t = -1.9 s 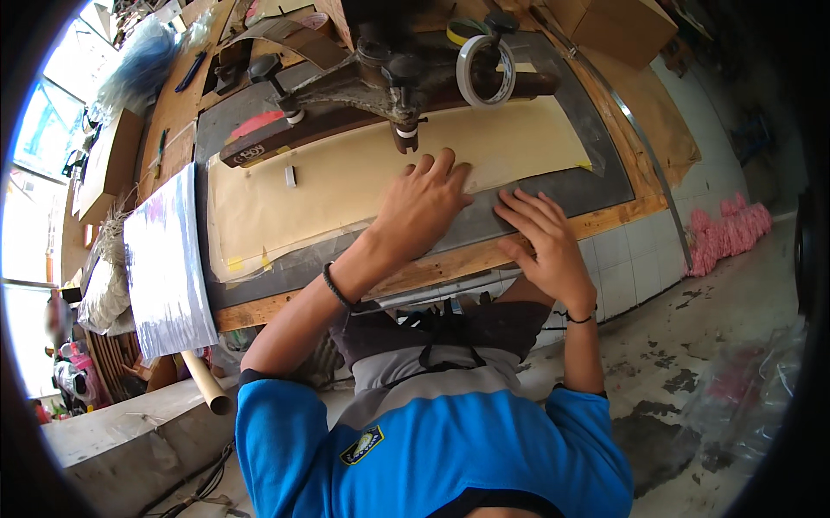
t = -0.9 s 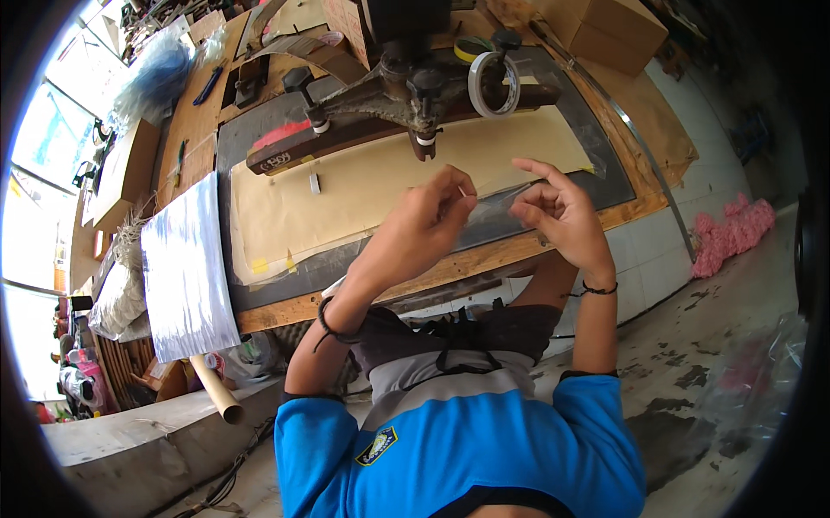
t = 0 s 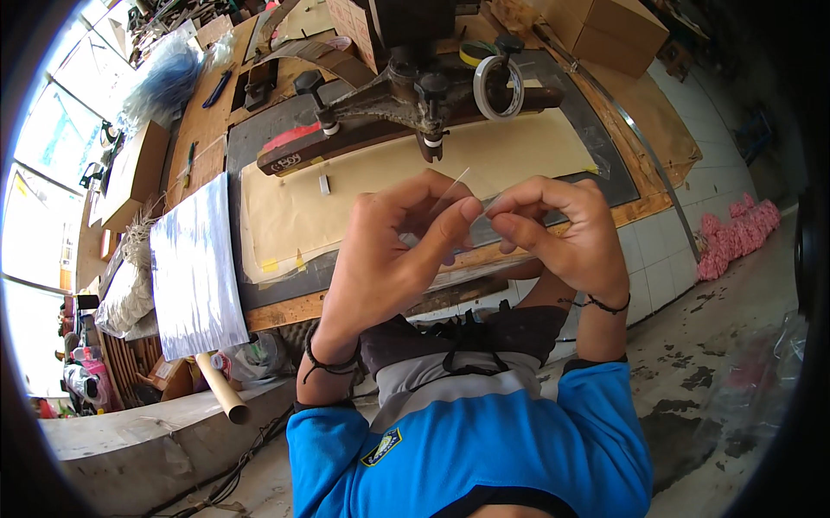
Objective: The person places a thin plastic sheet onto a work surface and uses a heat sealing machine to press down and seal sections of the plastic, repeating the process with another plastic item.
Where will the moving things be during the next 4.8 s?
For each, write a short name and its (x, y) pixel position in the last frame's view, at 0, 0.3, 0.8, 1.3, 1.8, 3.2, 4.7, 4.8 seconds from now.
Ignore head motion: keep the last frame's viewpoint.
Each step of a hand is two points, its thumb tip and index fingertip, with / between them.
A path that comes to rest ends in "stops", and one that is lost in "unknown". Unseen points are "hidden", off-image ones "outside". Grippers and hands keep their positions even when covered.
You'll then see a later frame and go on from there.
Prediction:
clear plastic sheet: (467, 265) (463, 271) (461, 272) (458, 275) (448, 263) (453, 267) (467, 278) (467, 278)
left hand: (473, 209)/(473, 212) (467, 206)/(468, 213) (465, 197)/(468, 216) (465, 201)/(464, 213) (443, 195)/(438, 211) (415, 208)/(418, 224) (404, 299)/(392, 292) (408, 284)/(404, 266)
right hand: (498, 225)/(491, 211) (494, 229)/(489, 218) (493, 231)/(493, 221) (492, 227)/(493, 217) (494, 243)/(503, 230) (458, 223)/(469, 167) (449, 248)/(447, 208) (447, 247)/(442, 207)

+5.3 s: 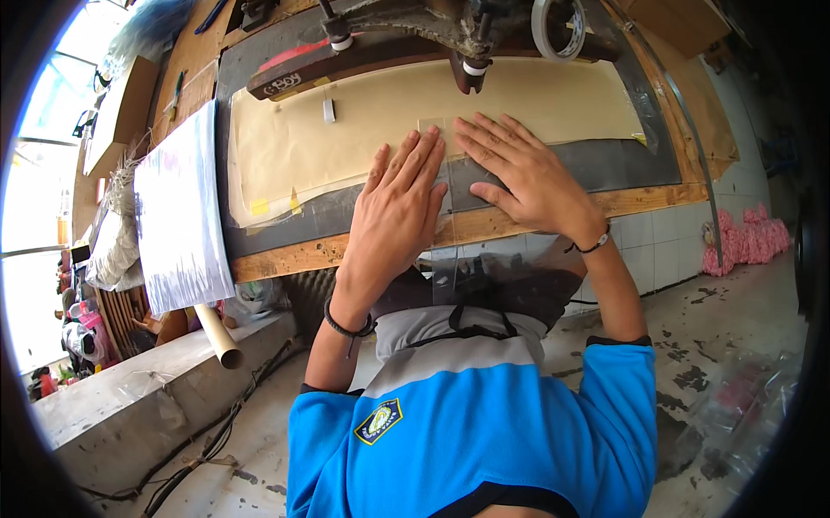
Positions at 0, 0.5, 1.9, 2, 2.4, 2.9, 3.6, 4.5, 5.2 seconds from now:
clear plastic sheet: (486, 227) (482, 202) (477, 184) (478, 181) (479, 177) (483, 173) (480, 175) (497, 176) (488, 250)
left hand: (439, 187)/(439, 142) (441, 174)/(434, 117) (450, 221)/(441, 118) (446, 219)/(442, 120) (446, 233)/(446, 130) (446, 225)/(451, 135) (445, 244)/(456, 136) (467, 257)/(464, 274) (446, 308)/(440, 316)
right hand: (474, 190)/(459, 133) (479, 162)/(466, 109) (472, 213)/(455, 130) (471, 205)/(455, 123) (472, 219)/(458, 130) (492, 213)/(479, 126) (474, 238)/(465, 135) (480, 246)/(474, 144) (497, 272)/(477, 182)

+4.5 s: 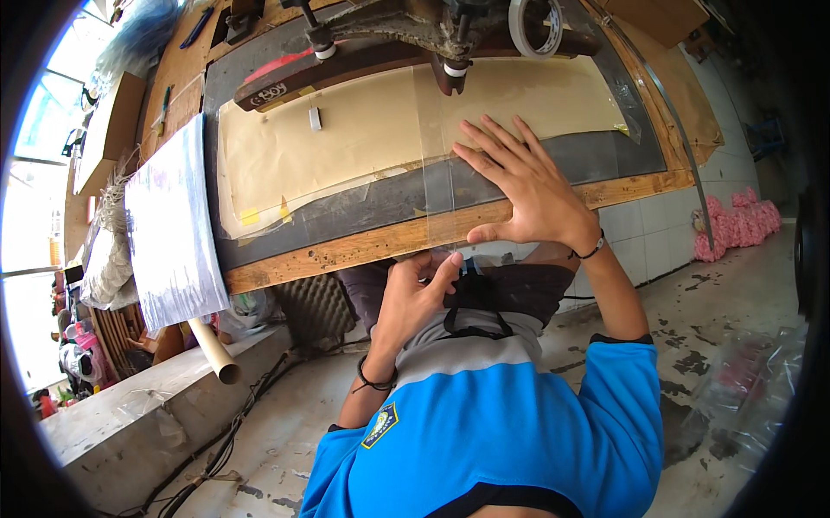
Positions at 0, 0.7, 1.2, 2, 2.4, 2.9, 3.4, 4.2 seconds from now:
clear plastic sheet: (482, 175) (478, 246) (456, 271) (460, 275) (460, 279) (455, 275) (451, 274) (457, 262)
left hand: (458, 256)/(456, 274) (439, 306)/(435, 315) (416, 249)/(442, 224) (411, 275)/(447, 254) (409, 279)/(449, 254) (399, 276)/(436, 250) (402, 272)/(437, 244) (407, 231)/(428, 229)
right hand: (469, 245)/(458, 145) (488, 268)/(463, 180) (455, 162)/(472, 158) (488, 201)/(499, 195) (481, 200)/(487, 189) (487, 218)/(487, 208) (479, 208)/(476, 198) (479, 203)/(474, 188)

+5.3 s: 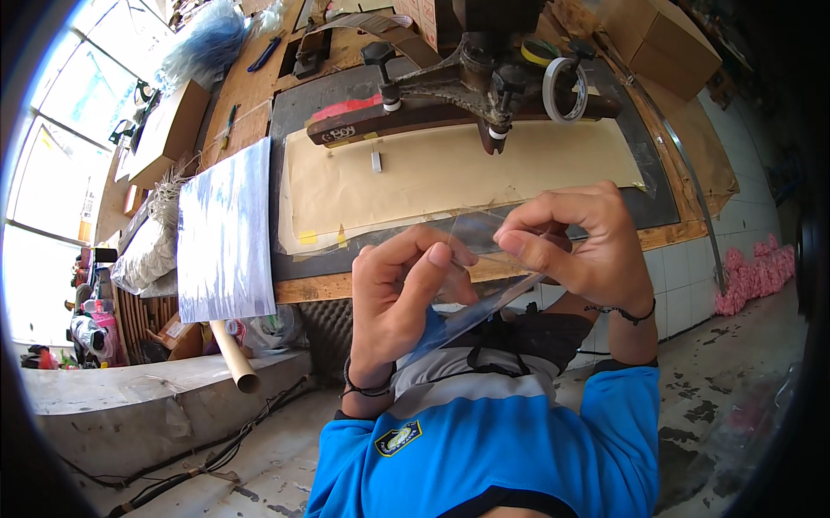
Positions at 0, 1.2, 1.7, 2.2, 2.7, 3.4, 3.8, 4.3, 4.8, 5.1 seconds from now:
clear plastic sheet: (488, 282) (495, 251) (501, 235) (506, 242) (509, 233) stops
left hand: (446, 245)/(466, 260) (364, 207)/(388, 218) (383, 197)/(400, 208) (322, 417)/(353, 402) outside outside/(324, 514) outside (300, 501)/(350, 453) (413, 239)/(393, 205) (415, 241)/(397, 208)
right hand: (510, 243)/(510, 236) (595, 208)/(597, 185) (599, 187)/(596, 159) (593, 193)/(594, 174) stops

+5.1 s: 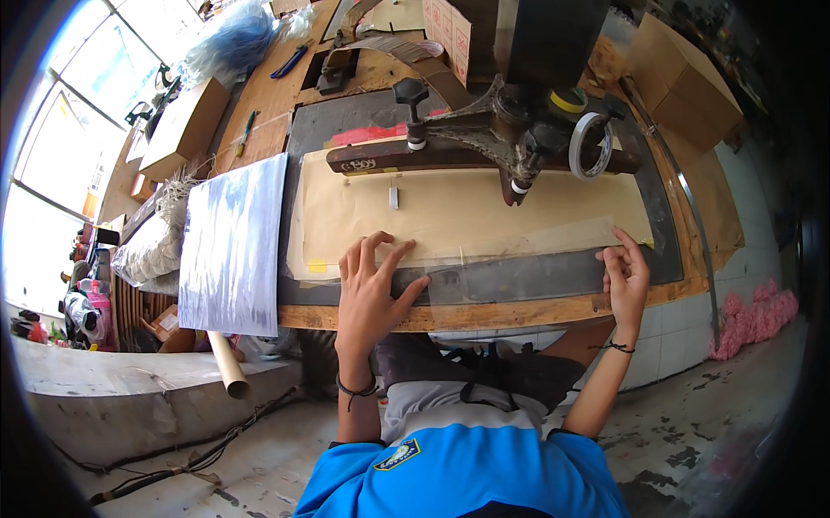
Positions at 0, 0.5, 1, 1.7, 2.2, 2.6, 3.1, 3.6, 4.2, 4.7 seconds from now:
left hand: (423, 281)/(409, 246) (422, 283)/(414, 249) (422, 284)/(415, 251) (404, 194)/(395, 174) (405, 198)/(394, 176) (405, 192)/(393, 172) (399, 192)/(384, 175) (392, 196)/(392, 177) (399, 190)/(394, 177) (393, 185)/(390, 174)

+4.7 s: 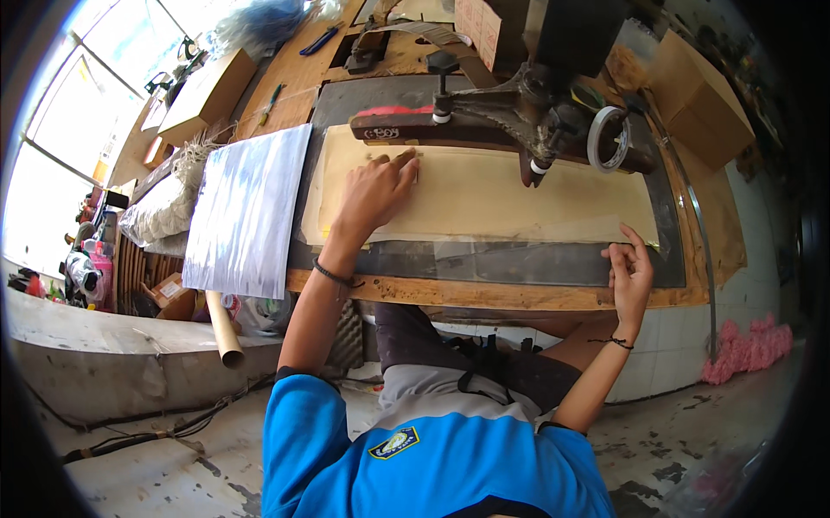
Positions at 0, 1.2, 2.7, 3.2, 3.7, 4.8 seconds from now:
clear plastic sheet: (525, 263) (522, 263) (535, 258) (545, 260) (535, 258) (535, 261)
left hand: (413, 162)/(410, 153) (409, 185)/(405, 169) (421, 184)/(413, 167) (467, 242)/(457, 232) (446, 225)/(461, 231) (436, 232)/(434, 201)
right hand: (612, 244)/(618, 224) (611, 246)/(617, 227) (629, 245)/(632, 226) (638, 248)/(643, 227) (632, 252)/(634, 231) (625, 254)/(627, 234)

